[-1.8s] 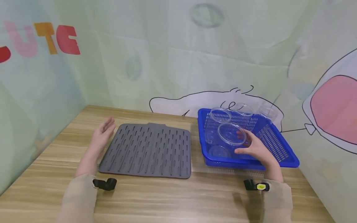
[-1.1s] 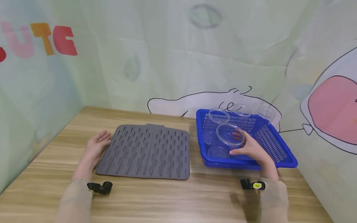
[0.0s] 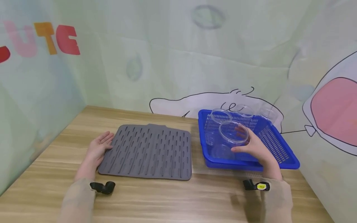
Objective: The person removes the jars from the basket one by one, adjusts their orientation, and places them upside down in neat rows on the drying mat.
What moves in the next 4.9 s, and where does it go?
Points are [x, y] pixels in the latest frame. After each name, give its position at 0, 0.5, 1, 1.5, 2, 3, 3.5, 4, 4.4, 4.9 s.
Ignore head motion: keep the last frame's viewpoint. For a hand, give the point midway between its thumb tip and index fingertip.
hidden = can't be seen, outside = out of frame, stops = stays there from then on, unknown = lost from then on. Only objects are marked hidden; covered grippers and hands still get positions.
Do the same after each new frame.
wide clear plastic jar: [228, 142] [235, 135] [238, 114] [209, 105] [182, 112] [169, 129] [169, 129] [159, 125] [158, 116] [159, 115]
left hand: [106, 138] [105, 133] [108, 117] [120, 112] [130, 117] [144, 126] [143, 127] [135, 123] [133, 120] [133, 120]
right hand: [228, 136] [234, 127] [233, 109] [201, 102] [167, 111] [147, 129] [147, 131] [158, 121] [179, 110] [174, 118]

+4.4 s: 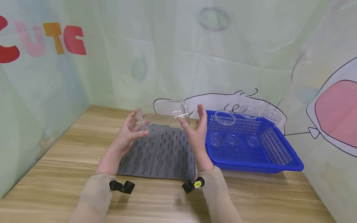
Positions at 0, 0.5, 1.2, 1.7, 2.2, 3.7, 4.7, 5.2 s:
wide clear plastic jar: [163, 116] [164, 115] [165, 117] [160, 115] [153, 115] [134, 125] stops
left hand: [138, 120] [139, 120] [140, 120] [126, 114] [112, 123] [111, 139] stops
right hand: [184, 110] [178, 118] [176, 117] [171, 111] [159, 109] [133, 117] [149, 107] [181, 102]

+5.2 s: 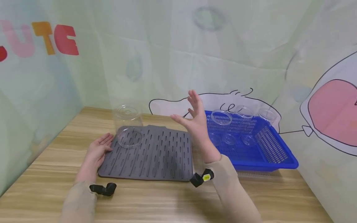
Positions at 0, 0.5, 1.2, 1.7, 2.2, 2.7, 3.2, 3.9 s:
tall narrow clear plastic jar: [257, 126] [257, 126] [257, 126] [259, 127] [259, 126] [260, 126] [272, 115] [257, 100]
left hand: [105, 141] [105, 141] [106, 141] [105, 141] [105, 141] [105, 140] [105, 138] [102, 116]
right hand: [177, 102] [240, 102] [266, 116] [254, 120] [254, 122] [258, 117] [265, 107] [250, 92]

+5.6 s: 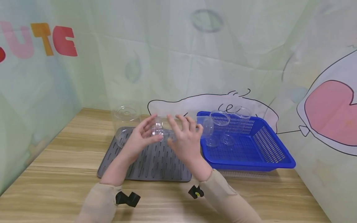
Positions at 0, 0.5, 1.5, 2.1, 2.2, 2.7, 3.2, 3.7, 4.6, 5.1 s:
tall narrow clear plastic jar: [182, 127] [182, 127] [175, 117] [178, 120] [178, 120] [177, 119] [176, 114] [168, 116] [156, 124] [155, 124]
left hand: [153, 124] [153, 125] [144, 120] [147, 122] [147, 122] [145, 121] [122, 112] [99, 116] [101, 137] [104, 139]
right hand: [163, 127] [161, 129] [198, 116] [189, 117] [189, 117] [189, 113] [186, 104] [167, 108] [154, 115] [152, 115]

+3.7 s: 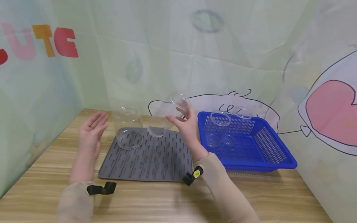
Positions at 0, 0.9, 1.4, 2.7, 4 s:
tall narrow clear plastic jar: [169, 116] [157, 124] stops
left hand: [100, 117] [102, 137] [105, 140] unknown
right hand: [168, 108] [155, 116] [152, 115] [153, 115] [241, 103]

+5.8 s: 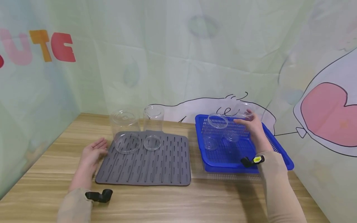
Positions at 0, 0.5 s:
tall narrow clear plastic jar: [239, 123] [244, 110]
left hand: [101, 143] [91, 122]
right hand: [234, 114] [236, 103]

